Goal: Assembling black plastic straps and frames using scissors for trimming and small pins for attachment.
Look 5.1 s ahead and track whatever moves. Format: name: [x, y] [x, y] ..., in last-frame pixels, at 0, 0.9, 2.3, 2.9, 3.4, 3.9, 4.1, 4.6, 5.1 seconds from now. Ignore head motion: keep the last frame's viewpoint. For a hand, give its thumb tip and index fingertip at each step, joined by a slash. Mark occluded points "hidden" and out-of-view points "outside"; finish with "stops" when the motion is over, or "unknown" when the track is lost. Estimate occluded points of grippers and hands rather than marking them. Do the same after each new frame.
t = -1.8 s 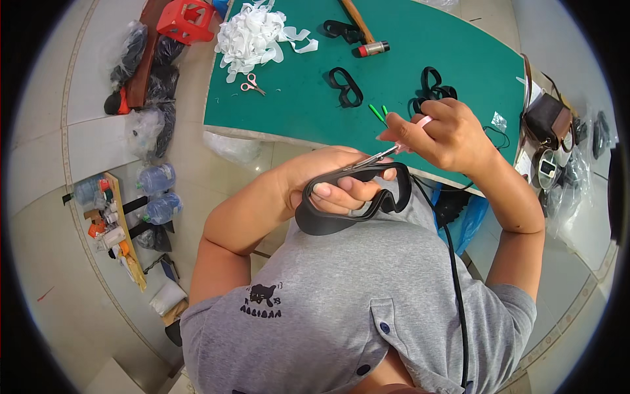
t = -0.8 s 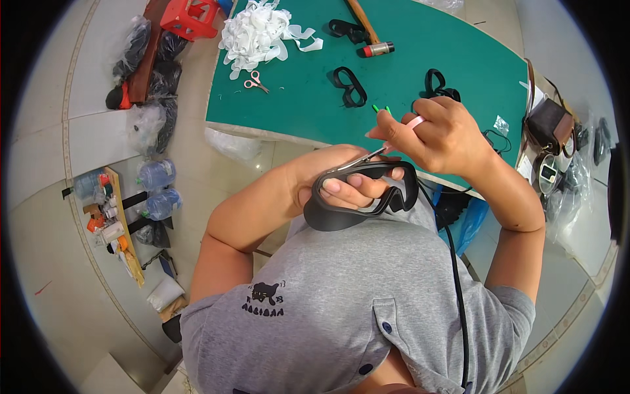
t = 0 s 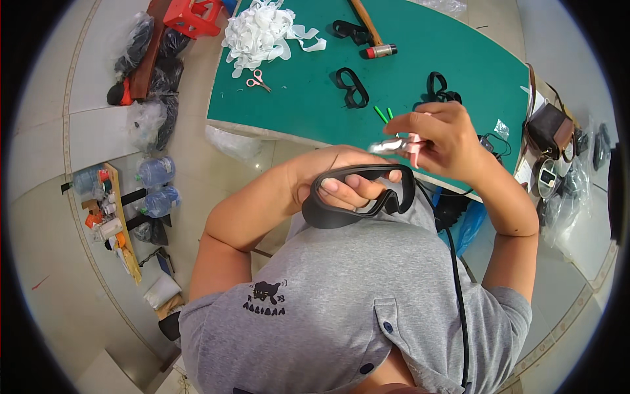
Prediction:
pink-handled trimming scissors: [404, 145] [422, 115] [415, 140] [410, 143] [407, 143] [402, 143] [402, 143] [398, 142] [394, 143]
black plastic goggle frame: [358, 194] [377, 158] [344, 185] [347, 186] [348, 185] stops
left hand: [386, 162]/[392, 175] [347, 132]/[366, 140] [363, 146]/[379, 163] [366, 148]/[386, 164] [370, 150]/[388, 162] [372, 153]/[388, 160] stops
right hand: [391, 154]/[395, 127] [407, 136]/[421, 131] [425, 136]/[415, 112] [416, 135]/[409, 113] [413, 135]/[406, 115] [411, 134]/[403, 116] [410, 136]/[402, 116] [407, 137]/[396, 114] [404, 134]/[389, 112]

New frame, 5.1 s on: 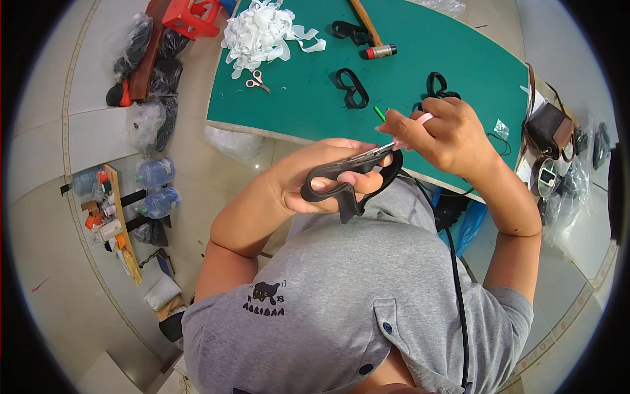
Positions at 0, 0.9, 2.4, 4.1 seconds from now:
pink-handled trimming scissors: [396, 144] [383, 118] [403, 94] [450, 87]
black plastic goggle frame: [351, 182] [348, 169] [374, 108] [430, 79]
left hand: [374, 151]/[388, 158] [362, 124]/[355, 115] [306, 204]/[308, 207] [324, 118]/[324, 105]
right hand: [406, 135]/[391, 113] [403, 123]/[390, 101] [378, 108]/[393, 108] [450, 93]/[454, 109]

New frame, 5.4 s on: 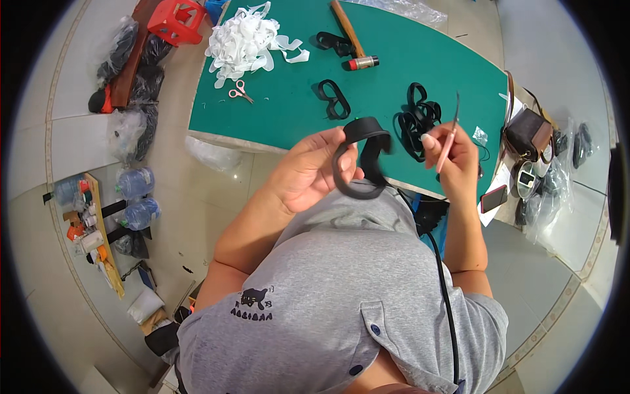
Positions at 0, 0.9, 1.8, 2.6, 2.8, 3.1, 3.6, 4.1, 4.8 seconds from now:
pink-handled trimming scissors: [451, 138] [397, 158] [375, 145] [385, 142] [403, 136] [388, 151] [409, 156] [411, 162] [405, 162]
black plastic goggle frame: [361, 156] [346, 193] [346, 158] [345, 158] [349, 155] [354, 155] [361, 196] [365, 204] [364, 204]
left hand: [334, 130]/[351, 140] [353, 158]/[380, 159] [335, 129]/[335, 127] [336, 127]/[337, 121] [338, 124]/[339, 117] [347, 118]/[352, 118] [374, 151]/[398, 164] [378, 164]/[399, 176] [379, 163]/[403, 172]
right hand: [422, 140]/[428, 142] [403, 156]/[394, 132] [348, 171]/[349, 172] [360, 162]/[361, 161] [368, 157]/[367, 156] [369, 157]/[372, 151] [407, 149]/[403, 127] [409, 148]/[408, 133] [403, 149]/[401, 133]

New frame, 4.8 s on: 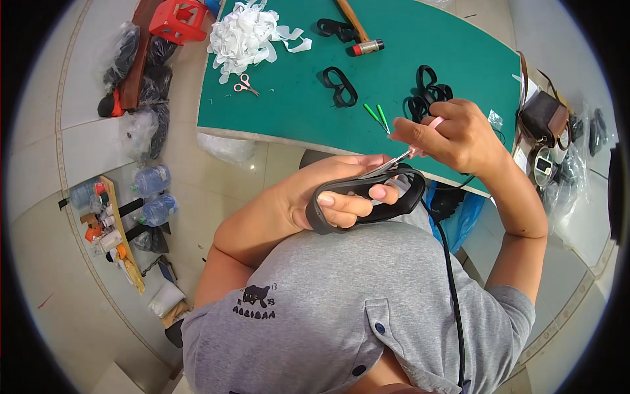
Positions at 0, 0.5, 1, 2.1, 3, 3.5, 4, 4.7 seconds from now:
pink-handled trimming scissors: [409, 152] [410, 141] [443, 122] [443, 101] [351, 98] [388, 127] [394, 107] [398, 147]
black plastic goggle frame: [366, 197] [365, 156] [417, 115] stops
black plastic goggle frame: [340, 87] [340, 87] [340, 87] [178, 187] [304, 118] [358, 161] [350, 143] [341, 158]
left hand: [379, 154]/[406, 163] [366, 120]/[378, 132] [345, 121]/[342, 107] [168, 197]/[166, 195] [276, 157]/[267, 121] [347, 187]/[346, 109] [332, 145]/[341, 134] [316, 137]/[326, 142]
right hand: [408, 137]/[403, 121] [390, 151]/[404, 133] [436, 125]/[445, 130] [428, 99]/[421, 101] [340, 95]/[320, 106] [352, 142]/[354, 122] [351, 138]/[361, 113] [407, 163]/[398, 147]

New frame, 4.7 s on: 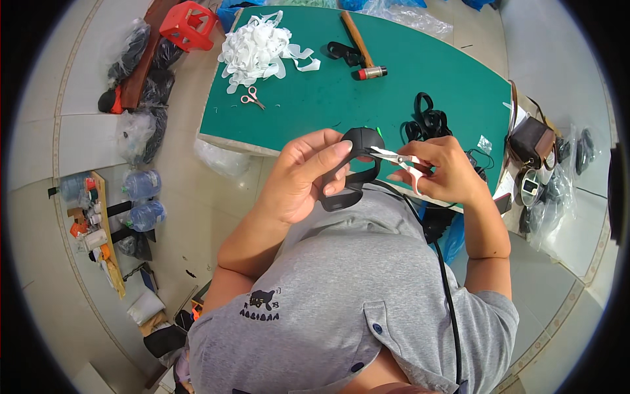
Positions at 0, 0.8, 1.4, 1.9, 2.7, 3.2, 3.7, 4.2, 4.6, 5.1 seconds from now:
pink-handled trimming scissors: [404, 161] [404, 164] [400, 168] [402, 169] [414, 160] [424, 144] [401, 150] [397, 154] [396, 159] [398, 161]
black plastic goggle frame: [354, 167] [359, 174] [361, 179] [364, 182] [370, 176] [368, 160] [350, 148] [353, 163] [356, 166] [356, 170]
left hand: [341, 143]/[348, 149] [350, 149]/[357, 159] [359, 153]/[366, 160] [365, 156]/[370, 165] [365, 153]/[368, 162] [361, 148]/[365, 157] [360, 155]/[358, 126] [368, 172]/[367, 150] [369, 176]/[371, 153] [369, 180]/[372, 158]
right hand: [411, 175]/[404, 160] [407, 173]/[403, 162] [406, 189]/[402, 166] [418, 183]/[406, 166] [414, 180]/[413, 160] [387, 157]/[390, 150] [395, 165]/[405, 155] [393, 171]/[397, 160] [392, 178]/[398, 167] [393, 184]/[397, 170]

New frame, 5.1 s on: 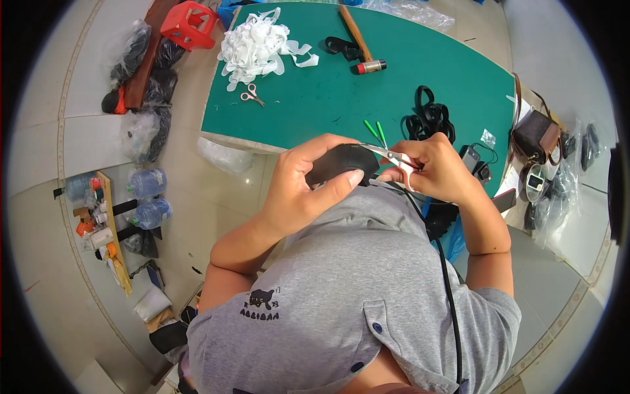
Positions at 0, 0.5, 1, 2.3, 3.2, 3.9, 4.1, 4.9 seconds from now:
pink-handled trimming scissors: [392, 156] [391, 158] [392, 159] [395, 164] [397, 168] [391, 170] stops
black plastic goggle frame: [344, 165] [346, 168] [348, 168] [349, 175] [353, 181] stops
left hand: [357, 175]/[361, 153] [358, 183]/[361, 155] [360, 183]/[364, 161] [360, 192]/[366, 172] [361, 197]/[361, 182] [360, 197]/[360, 181] [360, 196]/[360, 183] [358, 200]/[365, 176]
right hand: [387, 179]/[392, 164] [388, 179]/[392, 162] [388, 182]/[397, 166] [394, 192]/[396, 164] [402, 185]/[397, 165] [401, 186]/[392, 169] [396, 188]/[391, 169] [404, 184]/[394, 169]

